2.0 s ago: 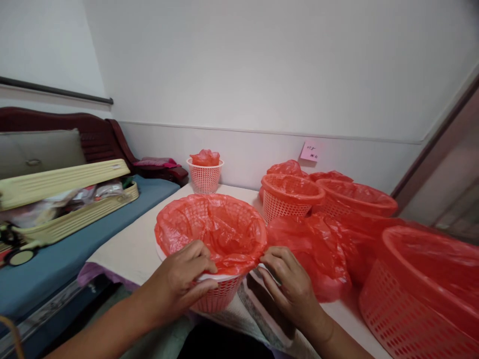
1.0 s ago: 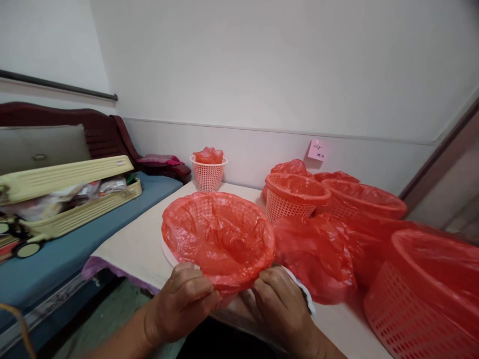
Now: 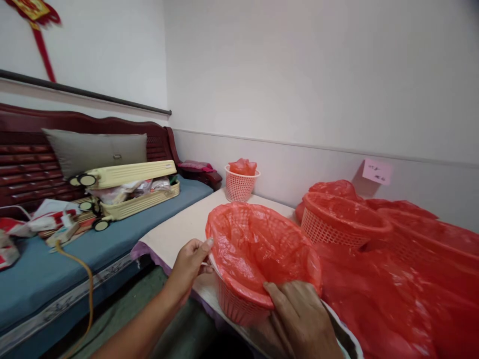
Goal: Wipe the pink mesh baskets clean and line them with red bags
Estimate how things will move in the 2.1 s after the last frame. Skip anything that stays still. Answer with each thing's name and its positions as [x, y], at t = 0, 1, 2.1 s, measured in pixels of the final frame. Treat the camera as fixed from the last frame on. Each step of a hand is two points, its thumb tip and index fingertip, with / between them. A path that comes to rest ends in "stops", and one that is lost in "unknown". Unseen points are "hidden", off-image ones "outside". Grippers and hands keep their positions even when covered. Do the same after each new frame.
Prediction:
left hand: [213, 239]/[207, 253] [209, 236]/[208, 240] [202, 243]/[201, 254]

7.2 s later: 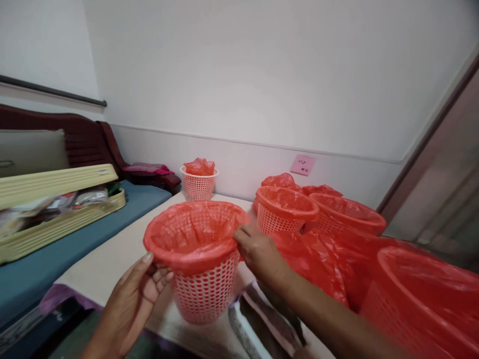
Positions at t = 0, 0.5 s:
pink mesh basket: [201, 264] [217, 191]
red plastic bag: [198, 233] [221, 169]
left hand: [155, 255]/[160, 254] [207, 286]/[205, 292]
right hand: [238, 240]/[233, 245] [249, 180]/[245, 180]

